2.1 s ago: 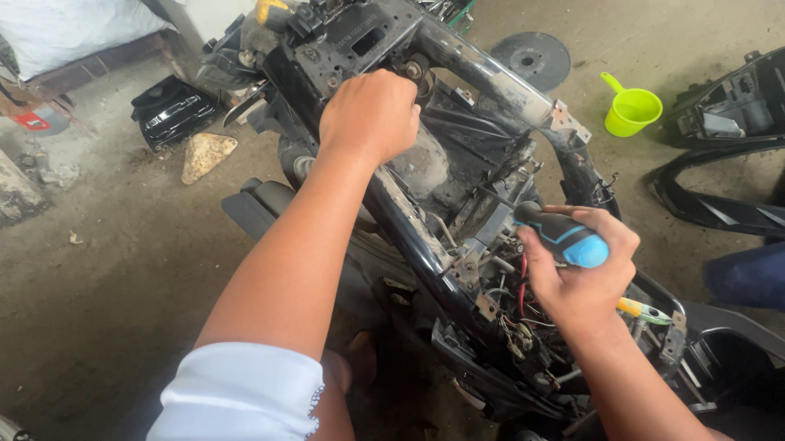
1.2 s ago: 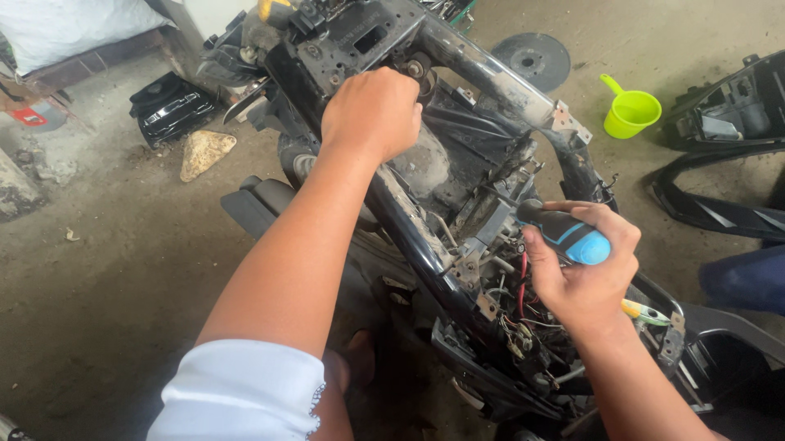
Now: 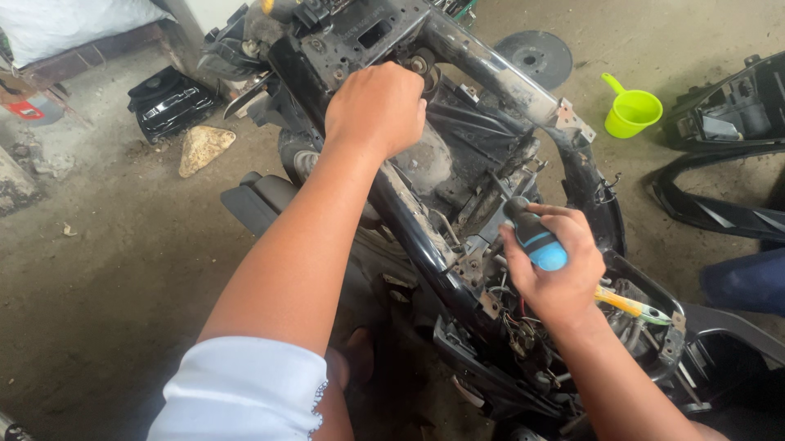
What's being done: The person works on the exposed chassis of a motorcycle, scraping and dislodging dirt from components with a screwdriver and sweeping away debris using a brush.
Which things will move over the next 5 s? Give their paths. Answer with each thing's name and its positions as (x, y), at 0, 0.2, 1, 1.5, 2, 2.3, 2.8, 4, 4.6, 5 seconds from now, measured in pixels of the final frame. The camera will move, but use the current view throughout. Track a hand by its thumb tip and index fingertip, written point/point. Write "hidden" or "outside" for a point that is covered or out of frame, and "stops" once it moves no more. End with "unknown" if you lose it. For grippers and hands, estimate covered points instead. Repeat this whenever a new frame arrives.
blue and black screwdriver: (525, 222) (524, 224) (555, 218) (542, 222) (538, 251) (535, 247) (569, 222) (565, 199) (585, 202) (586, 206)
right hand: (503, 229)/(541, 221) (502, 229)/(542, 219) (539, 222)/(599, 201) (528, 236)/(575, 213) (530, 267)/(542, 241) (532, 264)/(541, 238) (564, 237)/(598, 218) (572, 215)/(611, 196) (598, 204)/(644, 196) (601, 214)/(642, 202)

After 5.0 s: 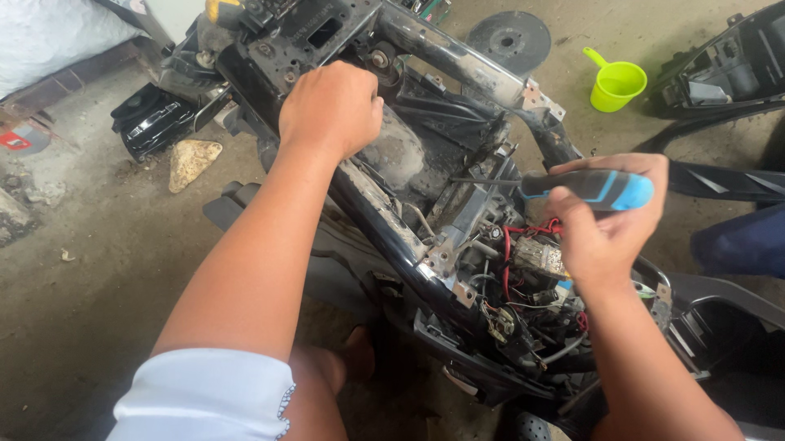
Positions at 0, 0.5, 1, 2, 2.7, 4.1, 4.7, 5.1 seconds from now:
blue and black screwdriver: (552, 185) (548, 188) (537, 183) (522, 180) (515, 185) (515, 192) (501, 197) (505, 201)
right hand: (567, 192)/(605, 175) (548, 203)/(583, 183) (549, 200)/(583, 177) (533, 198)/(564, 175) (508, 201)/(543, 178) (529, 188)/(568, 193) (502, 204)/(539, 208) (505, 205)/(544, 207)

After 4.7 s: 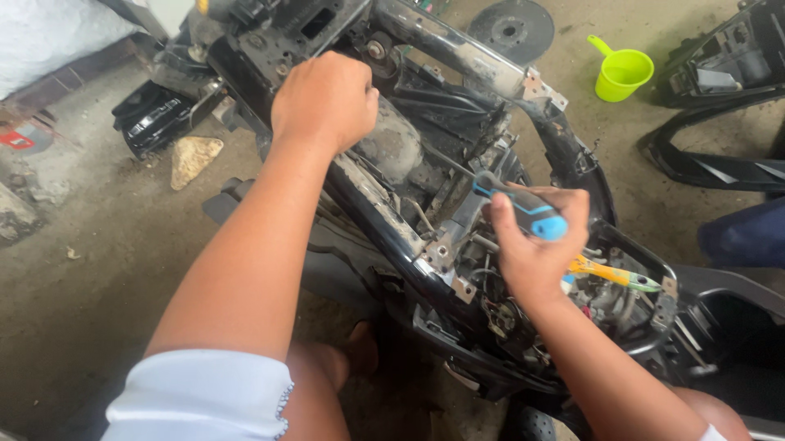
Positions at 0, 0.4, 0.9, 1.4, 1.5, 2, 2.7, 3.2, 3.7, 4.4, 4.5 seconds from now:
blue and black screwdriver: (498, 191) (503, 195) (502, 195) (497, 179) (505, 180) (501, 159) (503, 152) (507, 147) (537, 185) (542, 197) (547, 197)
right hand: (499, 198)/(538, 202) (503, 200)/(543, 201) (505, 197)/(542, 198) (503, 186)/(539, 185) (507, 185)/(544, 185) (510, 163)/(544, 162) (518, 151)/(550, 154) (513, 155)/(544, 148) (545, 201)/(569, 180) (546, 213)/(570, 192) (550, 213)/(575, 193)

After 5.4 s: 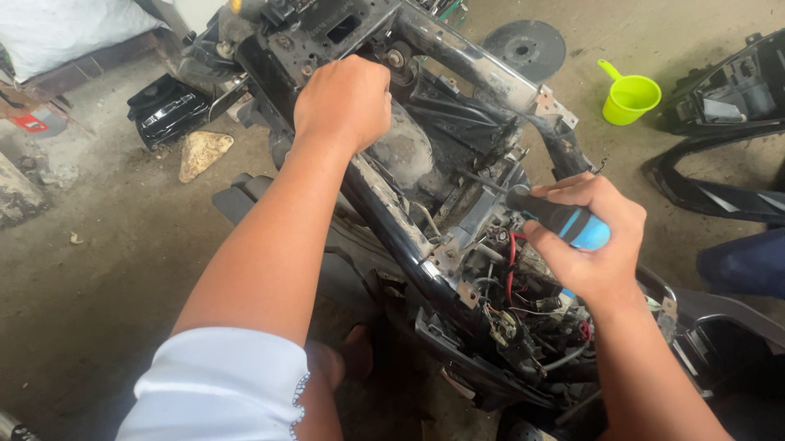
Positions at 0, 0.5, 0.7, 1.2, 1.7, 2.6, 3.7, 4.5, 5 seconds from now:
blue and black screwdriver: (536, 207) (536, 217) (538, 214) (541, 212) (543, 212) (532, 204) (518, 201) (538, 205) (515, 222)
right hand: (534, 225)/(556, 204) (524, 232)/(546, 210) (528, 231)/(550, 216) (535, 228)/(558, 211) (536, 231)/(559, 207) (528, 226)/(550, 201) (519, 226)/(539, 200) (537, 223)/(557, 205) (510, 236)/(531, 217)

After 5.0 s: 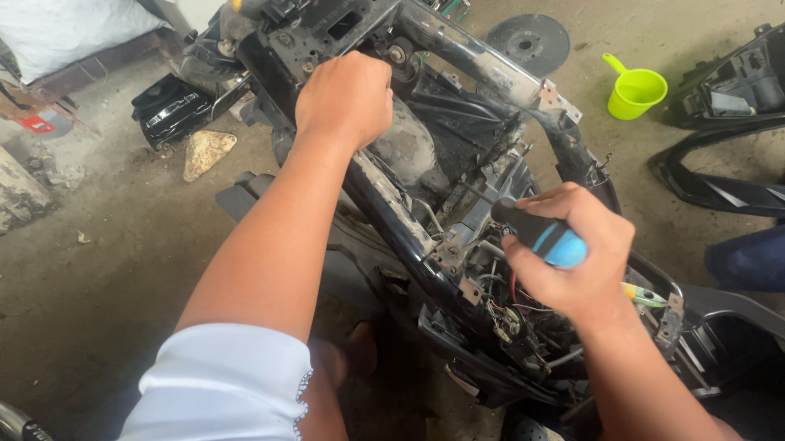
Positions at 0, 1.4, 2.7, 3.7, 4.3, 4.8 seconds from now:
blue and black screwdriver: (518, 219) (488, 220) (526, 194) (512, 192) (510, 189) (517, 193)
right hand: (512, 233)/(533, 214) (475, 228)/(499, 211) (527, 228)/(547, 196) (515, 223)/(531, 194) stops

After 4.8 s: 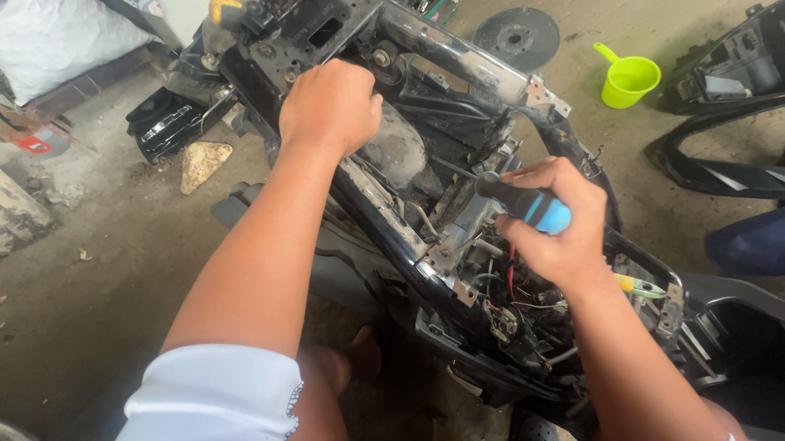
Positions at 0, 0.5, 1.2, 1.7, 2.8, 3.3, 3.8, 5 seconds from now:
blue and black screwdriver: (502, 191) (491, 182) (541, 153) (537, 157) (554, 176) (553, 174) (536, 194) (516, 195)
left hand: (375, 101)/(362, 101) (376, 101)/(363, 101) (376, 100)/(364, 101) (369, 103)/(391, 90) (396, 146)/(433, 132) (409, 124)/(403, 107) (384, 109)/(370, 90) (377, 96)/(364, 98)
right hand: (502, 218)/(516, 189) (489, 206)/(507, 181) (557, 157)/(586, 153) (545, 179)/(574, 162) (561, 206)/(588, 184) (561, 200)/(588, 170) (546, 209)/(559, 181) (526, 220)/(539, 187)

